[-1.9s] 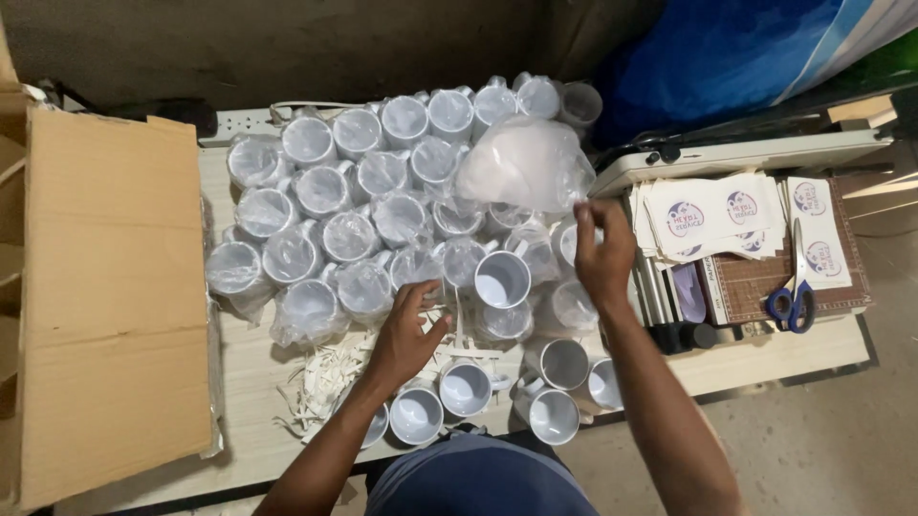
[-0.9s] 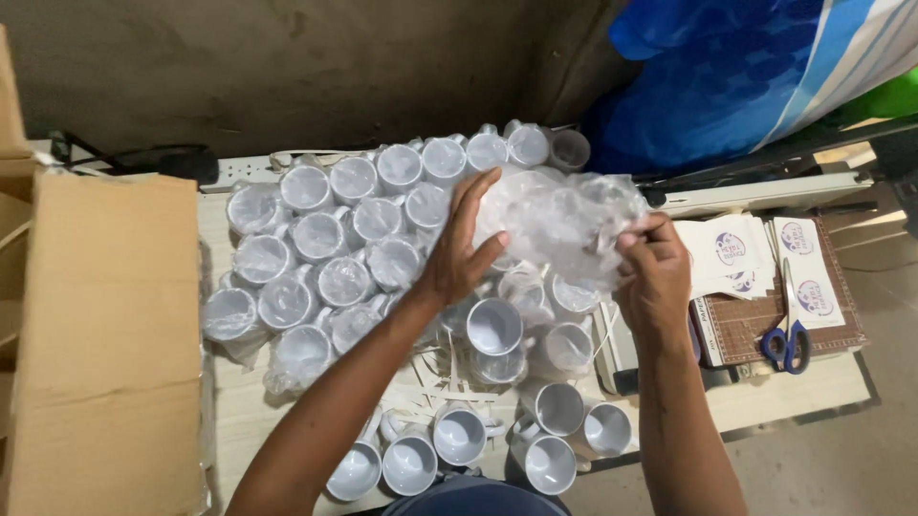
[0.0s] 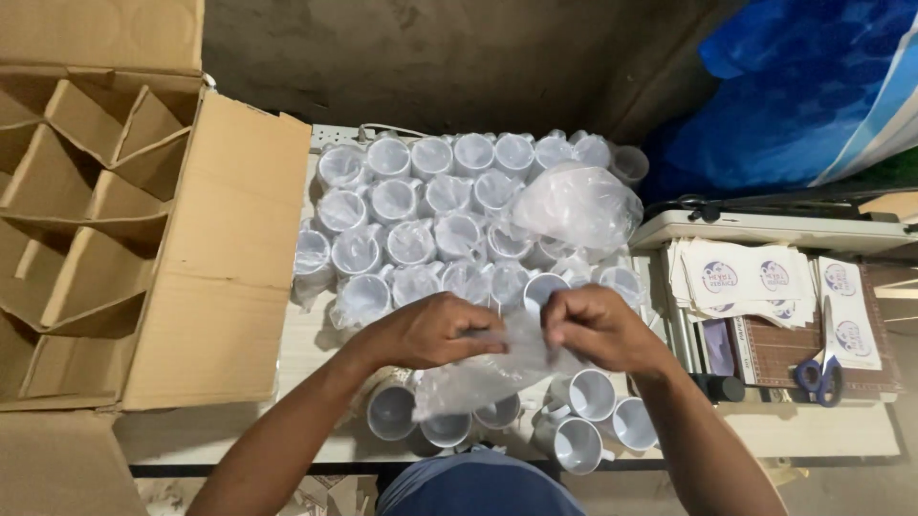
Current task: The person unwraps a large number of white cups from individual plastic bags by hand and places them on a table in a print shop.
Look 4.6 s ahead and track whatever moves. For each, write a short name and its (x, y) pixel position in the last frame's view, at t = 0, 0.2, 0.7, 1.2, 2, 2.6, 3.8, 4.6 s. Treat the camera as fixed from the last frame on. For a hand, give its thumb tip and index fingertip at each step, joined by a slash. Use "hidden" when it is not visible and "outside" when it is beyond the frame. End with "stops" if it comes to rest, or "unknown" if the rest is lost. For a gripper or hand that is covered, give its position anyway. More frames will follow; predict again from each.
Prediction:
white mug: (544, 294) (544, 294) (544, 294) (534, 301) (518, 301) (521, 281) (501, 291) (453, 312)
clear plastic bag: (485, 373) (482, 365) (479, 291) (465, 301) (485, 318) (493, 277) (515, 315) (464, 296)
left hand: (496, 352)/(505, 327) (466, 345)/(454, 336) (452, 286)/(447, 247) (420, 303)/(430, 256) (461, 316)/(479, 256) (505, 348)/(548, 314) (462, 258)/(480, 263) (428, 286)/(466, 284)
right hand: (547, 326)/(555, 334) (527, 343)/(536, 364) (492, 359)/(502, 264) (518, 332)/(539, 262) (550, 312)/(544, 280) (544, 310)/(543, 286) (494, 341)/(507, 296) (522, 344)/(522, 335)

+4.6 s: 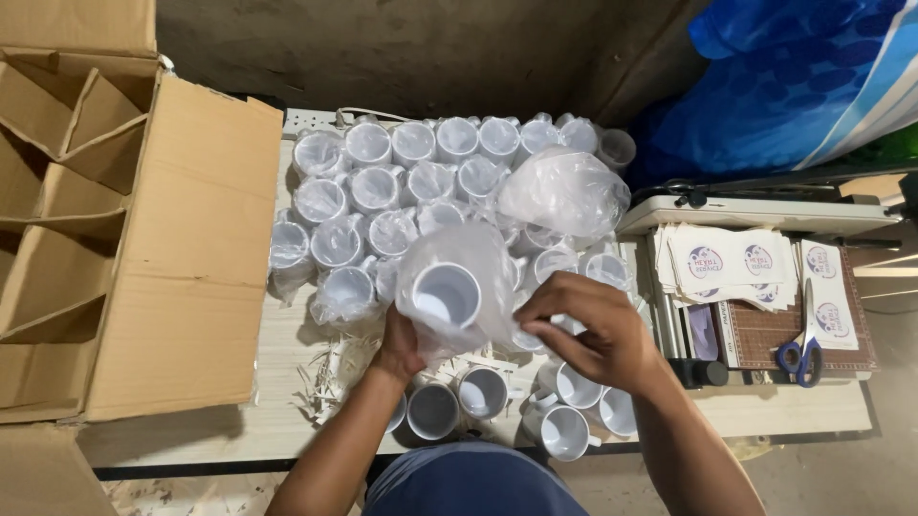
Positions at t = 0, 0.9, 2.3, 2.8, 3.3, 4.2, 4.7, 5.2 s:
white mug: (446, 301) (464, 324) (447, 332) (468, 341) (445, 334) (460, 328) (471, 322) (487, 322)
clear plastic bag: (456, 287) (471, 325) (466, 310) (460, 345) (432, 340) (454, 329) (468, 324) (485, 327)
left hand: (420, 275)/(459, 271) (426, 296)/(465, 294) (419, 301)/(471, 302) (433, 311)/(471, 318) (400, 303)/(442, 306) (440, 333)/(435, 318) (454, 343)/(448, 314) (430, 349)/(429, 332)
right hand: (516, 340)/(515, 331) (491, 329)/(489, 321) (537, 341)/(556, 239) (484, 347)/(480, 338) (465, 349)/(456, 326) (472, 360)/(457, 302) (465, 350)/(469, 292) (501, 361)/(503, 341)

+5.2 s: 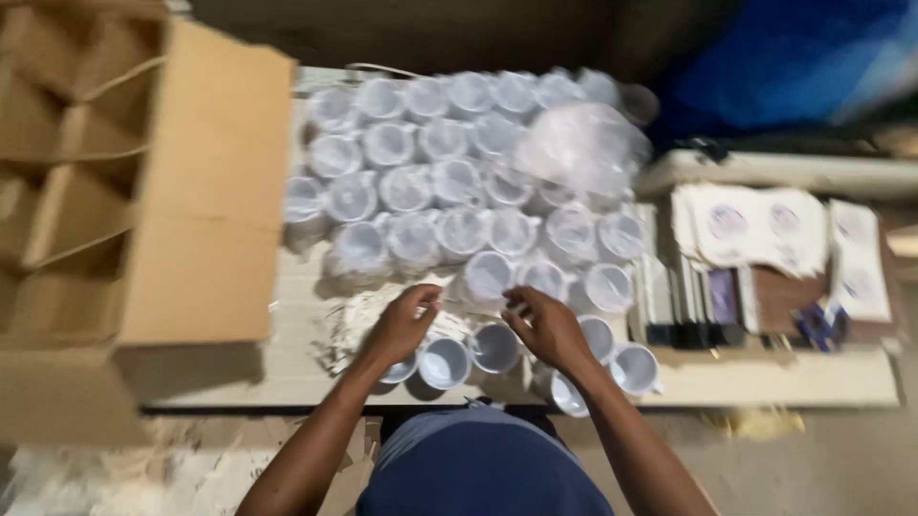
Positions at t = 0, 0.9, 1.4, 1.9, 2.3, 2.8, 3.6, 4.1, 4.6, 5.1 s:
white mug: (634, 368) (634, 368) (634, 368) (634, 368) (634, 368) (634, 368) (634, 368) (634, 368) (619, 361) (668, 352)
bundle of clear plastic bags: (577, 149) (577, 213) (566, 222) (574, 213) (564, 211) stops
clear plastic bag: hidden hidden hidden (595, 259) (602, 268) (525, 293) (443, 271) (431, 272) (502, 296) (629, 349)
left hand: (435, 305)/(434, 289) (501, 304)/(502, 276) (553, 294)/(569, 220) (554, 272)/(557, 200) (616, 286)/(599, 222) (457, 256)/(461, 260) (392, 284)/(392, 282) (364, 281)/(385, 242) (450, 290)/(480, 247) (575, 332)/(615, 294)
right hand: (505, 315)/(508, 296) (555, 268)/(556, 250) (575, 241)/(578, 236) (603, 267)/(600, 261) (631, 281)/(620, 266) (591, 273)/(580, 268) (488, 293)/(478, 247) (516, 311)/(514, 276) (605, 394)/(618, 329) (642, 373)/(683, 329)

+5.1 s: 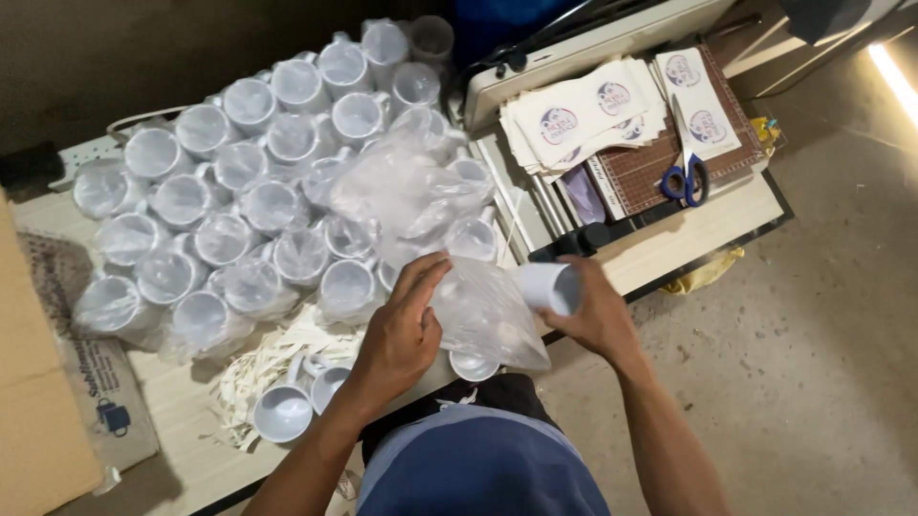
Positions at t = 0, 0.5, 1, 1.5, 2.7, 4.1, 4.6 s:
white mug: (548, 288) (553, 268) (500, 256) (479, 218) (308, 331) (320, 331) (314, 319)
clear plastic bag: (485, 312) (497, 296) (474, 255) (464, 233) (345, 319) (319, 351) (319, 341)
left hand: (429, 317)/(451, 264) (490, 317)/(494, 240) (523, 326)/(550, 270) (524, 369)/(543, 327) (253, 320)/(318, 295) (271, 317)/(334, 307) (254, 322)/(320, 297)
right hand: (537, 316)/(563, 257) (578, 303)/(591, 243) (494, 305)/(519, 241) (500, 269)/(495, 232) (334, 237)/(338, 214) (323, 394)/(314, 359) (328, 356)/(302, 338)

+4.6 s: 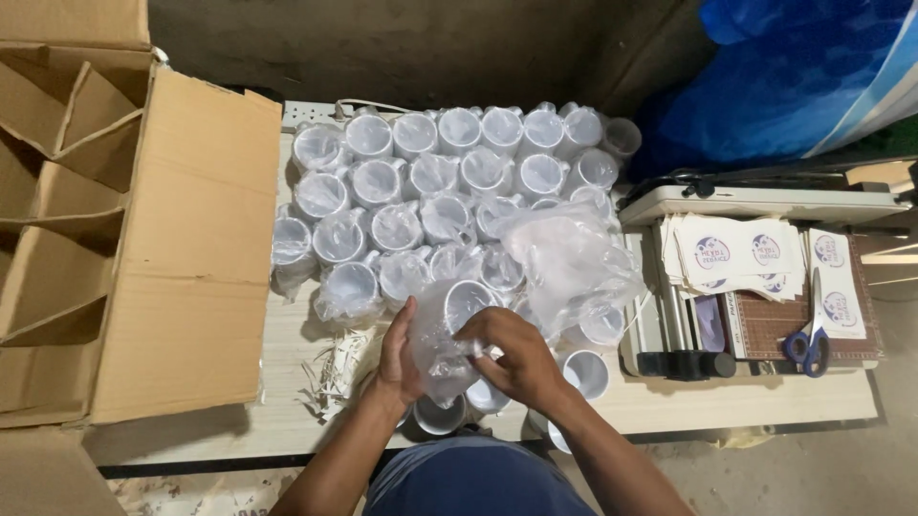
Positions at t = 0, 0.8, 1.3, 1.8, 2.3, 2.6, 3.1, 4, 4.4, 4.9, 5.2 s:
white mug: (460, 320) (456, 299) (455, 171) (465, 173) (487, 169) stops
bundle of clear plastic bags: (571, 265) (571, 265) (571, 265) (571, 265) (562, 247) (583, 244) (583, 244) (576, 248) (640, 274) stops
clear plastic bag: (449, 340) (455, 316) (446, 182) (460, 185) (492, 180) stops
clear plastic bag: hidden hidden hidden hidden hidden hidden hidden (618, 293) (601, 324) (586, 333) (577, 330)
left hand: (406, 300)/(454, 300) (406, 297)/(442, 291) (421, 311)/(434, 296) (417, 307)/(432, 294) (459, 320)/(470, 313) (492, 339)/(502, 331) (564, 311)/(568, 267) (554, 315)/(552, 269) (575, 313)/(566, 302) (555, 331)/(563, 304) (552, 322)/(541, 314)
right hand: (470, 359)/(461, 335) (448, 325)/(471, 261) (458, 197)/(448, 145) (447, 203)/(453, 134) (582, 283)/(583, 279) (604, 360)/(602, 355) (551, 289)/(561, 273) (664, 297)/(646, 300) (665, 314)/(649, 322) (592, 363)/(623, 315) (617, 332)/(615, 325)

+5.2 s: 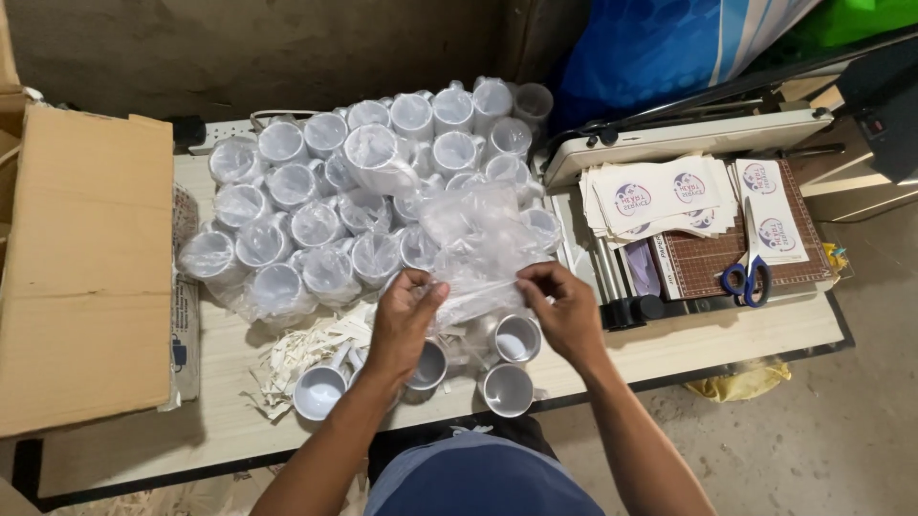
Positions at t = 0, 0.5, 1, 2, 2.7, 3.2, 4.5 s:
white mug: (516, 338) (516, 338) (516, 338) (555, 319) (504, 308) (466, 260) (397, 319)
clear plastic bag: (478, 291) (485, 307) (488, 283) (475, 297) (429, 258) (445, 252) (428, 339)
left hand: (444, 286)/(438, 281) (443, 284)/(425, 284) (432, 296)/(466, 269) (429, 316)/(442, 245) (446, 337)/(465, 268) (472, 347)/(510, 319) (339, 284)/(403, 288)
right hand: (521, 288)/(520, 281) (545, 311)/(546, 304) (507, 343)/(512, 256) (549, 327)/(572, 295) (515, 319)/(528, 276) (498, 285)/(487, 273) (398, 286)/(404, 229)

